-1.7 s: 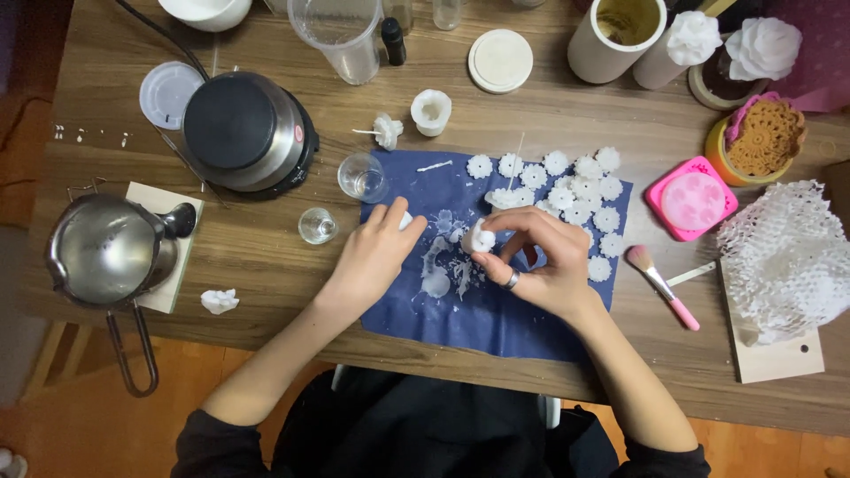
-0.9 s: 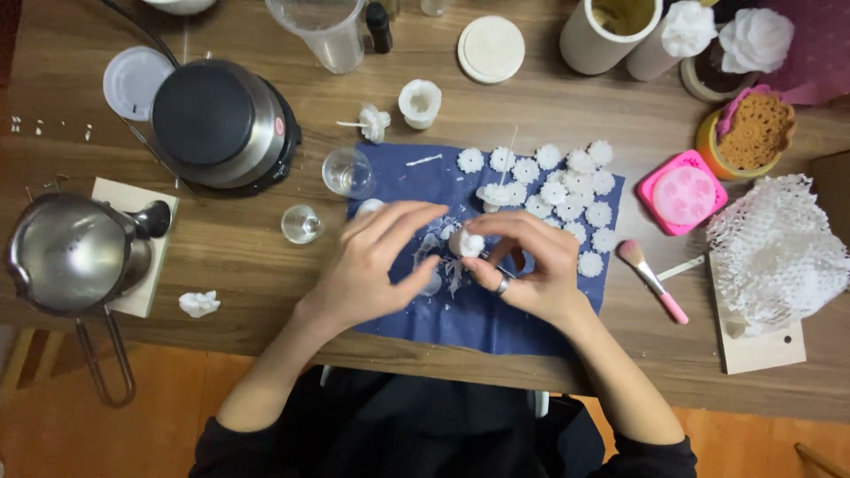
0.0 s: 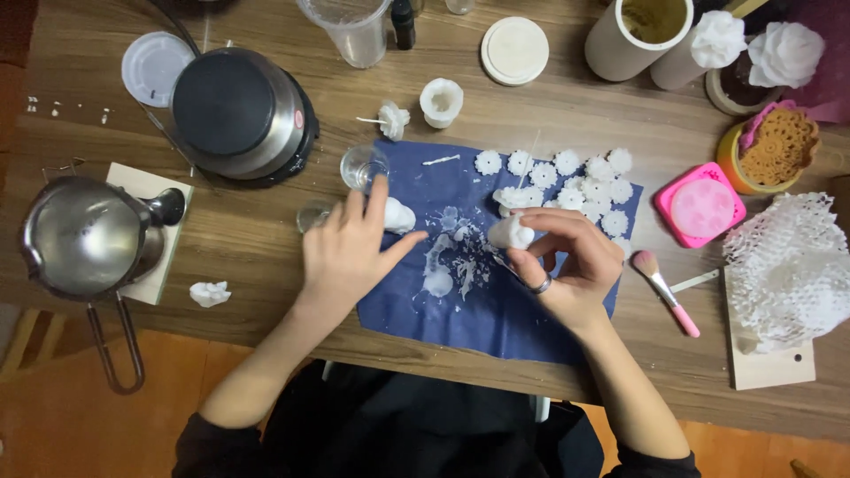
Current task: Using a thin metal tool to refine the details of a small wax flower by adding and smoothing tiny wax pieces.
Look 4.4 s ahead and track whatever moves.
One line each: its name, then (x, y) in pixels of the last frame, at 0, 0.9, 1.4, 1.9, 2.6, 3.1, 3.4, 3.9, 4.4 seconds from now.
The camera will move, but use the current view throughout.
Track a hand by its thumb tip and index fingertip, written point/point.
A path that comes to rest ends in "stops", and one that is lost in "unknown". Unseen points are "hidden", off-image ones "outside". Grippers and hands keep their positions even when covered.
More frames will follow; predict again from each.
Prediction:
white hollow wax flower bud: (510, 234) (516, 239) (511, 237) (502, 241) (508, 239) (523, 247) (490, 240) (485, 241) (483, 245)
left hand: (427, 237)/(381, 179) (408, 227)/(403, 206) (411, 234)/(399, 198) (410, 223)/(396, 207) (429, 235)/(401, 196) (495, 250)/(515, 198) (489, 250)/(506, 225) (487, 253)/(496, 229) (473, 242)/(495, 232)
right hand: (510, 242)/(527, 221) (518, 250)/(529, 228) (513, 249)/(527, 226) (500, 254)/(511, 232) (506, 251)/(517, 227) (517, 263)/(531, 242) (505, 258)/(512, 234) (506, 246)/(509, 233) (523, 256)/(523, 242)

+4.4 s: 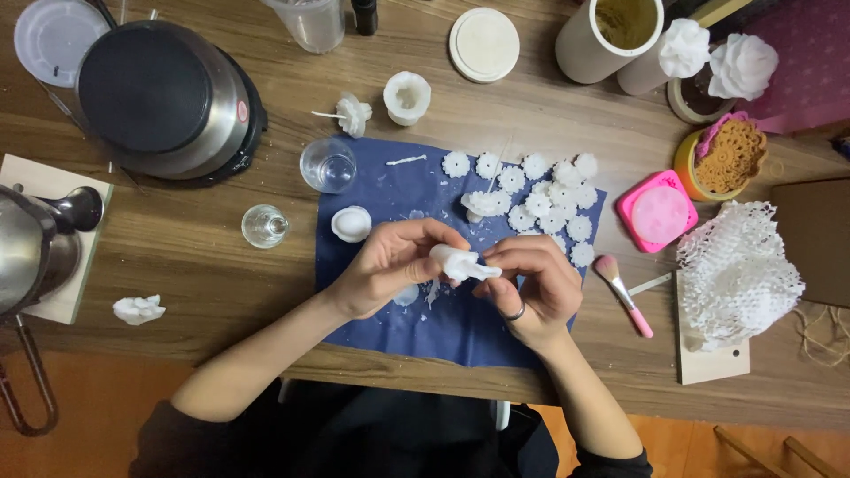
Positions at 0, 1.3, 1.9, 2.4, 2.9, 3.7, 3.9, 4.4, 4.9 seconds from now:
white hollow wax flower bud: (453, 262) (443, 250) (435, 232) (423, 252) (460, 277) (426, 247) (435, 248) (438, 239) (439, 242)
thin metal sculpting tool: hidden (514, 309) (514, 309) (514, 309) (515, 307) (517, 305) (517, 305) (526, 304) (581, 287)
small white wax sliver: (485, 271) (504, 256) hidden hidden hidden hidden hidden hidden hidden
left hand: (442, 260)/(465, 247) (442, 260)/(459, 244) (430, 258)/(448, 213) (418, 267)/(445, 242) (465, 286)/(473, 258) (406, 225)/(443, 240) (423, 264)/(457, 226) (429, 242)/(452, 220) (428, 243)/(458, 222)
right hand: (495, 275)/(494, 259) (501, 259)/(505, 248) (491, 283)/(502, 274) (500, 297)/(507, 284) (480, 281)/(481, 270) (478, 290)/(487, 286) (498, 296)/(503, 291) (494, 301)/(498, 287) (515, 260)/(525, 276)

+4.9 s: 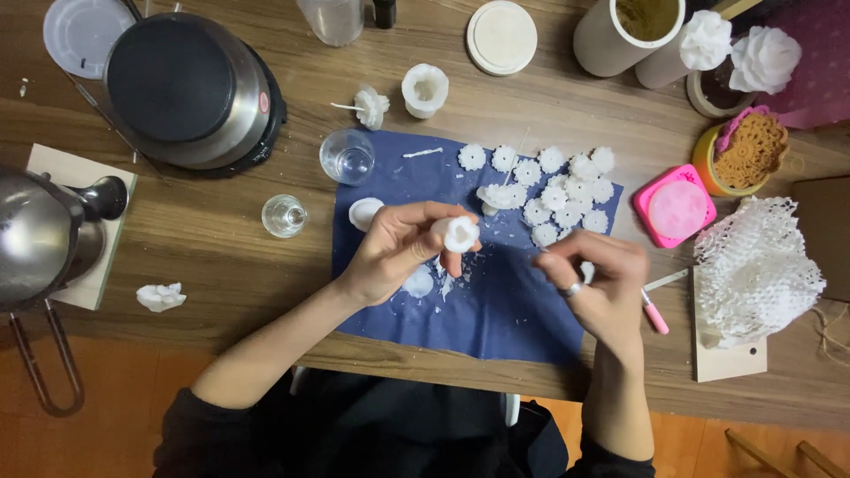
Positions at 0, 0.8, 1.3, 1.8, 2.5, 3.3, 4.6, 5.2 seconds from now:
white hollow wax flower bud: (456, 234) (467, 250) (476, 270) (470, 279) (471, 277) (472, 276) (463, 262) (466, 249)
thin metal sculpting tool: (598, 279) (646, 351) (575, 372) (612, 363) (595, 367) (607, 374) (619, 321) (617, 334)
small white wax chunk: hidden hidden hidden hidden hidden hidden (488, 288) (474, 299)
left hand: (444, 234)/(473, 215) (459, 250)/(478, 234) (472, 285)/(496, 256) (468, 288)/(491, 265) (472, 290)/(491, 266) (470, 283)/(488, 269) (458, 265)/(475, 258) (454, 255)/(464, 253)
right hand: (531, 252)/(540, 269) (625, 340)/(653, 362) (544, 347)/(546, 349) (542, 344)/(531, 328) (526, 350)/(519, 327) (538, 356)/(533, 334) (593, 333)/(566, 310) (576, 333)/(551, 321)

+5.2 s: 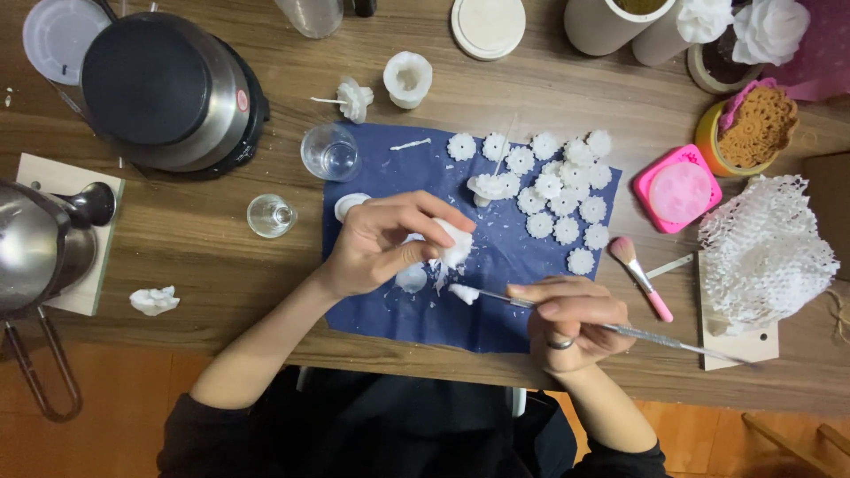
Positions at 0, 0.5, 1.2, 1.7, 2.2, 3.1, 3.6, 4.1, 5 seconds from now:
white hollow wax flower bud: (452, 243) (463, 264) (462, 263) (454, 250) (456, 253) (447, 236) (415, 254) (411, 263) (414, 265)
thin metal sculpting tool: (611, 327) (590, 313) (588, 310) (624, 304) (618, 296) (625, 311) (610, 308) (582, 331) (580, 343)
left hand: (439, 250)/(450, 247) (461, 274)/(474, 252) (459, 273)/(469, 257) (450, 265)/(458, 229) (452, 259)/(467, 239) (437, 243)/(448, 227) (452, 260)/(476, 250) (467, 271)/(477, 262) (464, 265)/(474, 260)
right hand: (568, 326)/(544, 314) (540, 302)/(521, 293) (538, 290)/(523, 290) (584, 307)/(563, 282) (570, 300)/(548, 284) (585, 304)/(575, 274) (570, 312)/(549, 296) (527, 320)/(518, 302) (530, 328)/(518, 313)

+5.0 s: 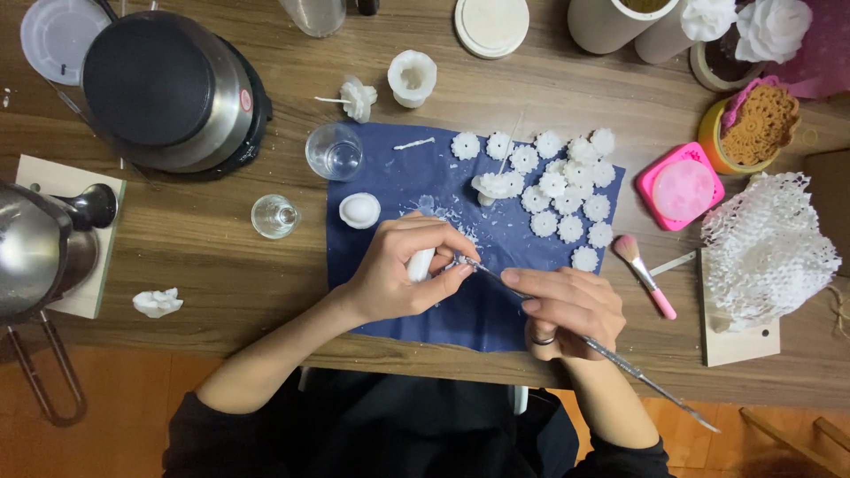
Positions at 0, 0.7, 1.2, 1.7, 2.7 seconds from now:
white hollow wax flower bud: (420, 264) (421, 266) (424, 260) (422, 257) (446, 212)
thin metal sculpting tool: (588, 341) (571, 353) (600, 340) (604, 325) (579, 323)
left hand: (470, 264)/(480, 259) (469, 249)/(481, 243) (463, 245)/(480, 237) (460, 248)/(467, 249) (429, 202)/(454, 200)
right hand: (538, 326)/(524, 311) (517, 319)/(506, 307) (546, 315)/(539, 298) (552, 308)/(546, 289) (533, 302)/(524, 288)

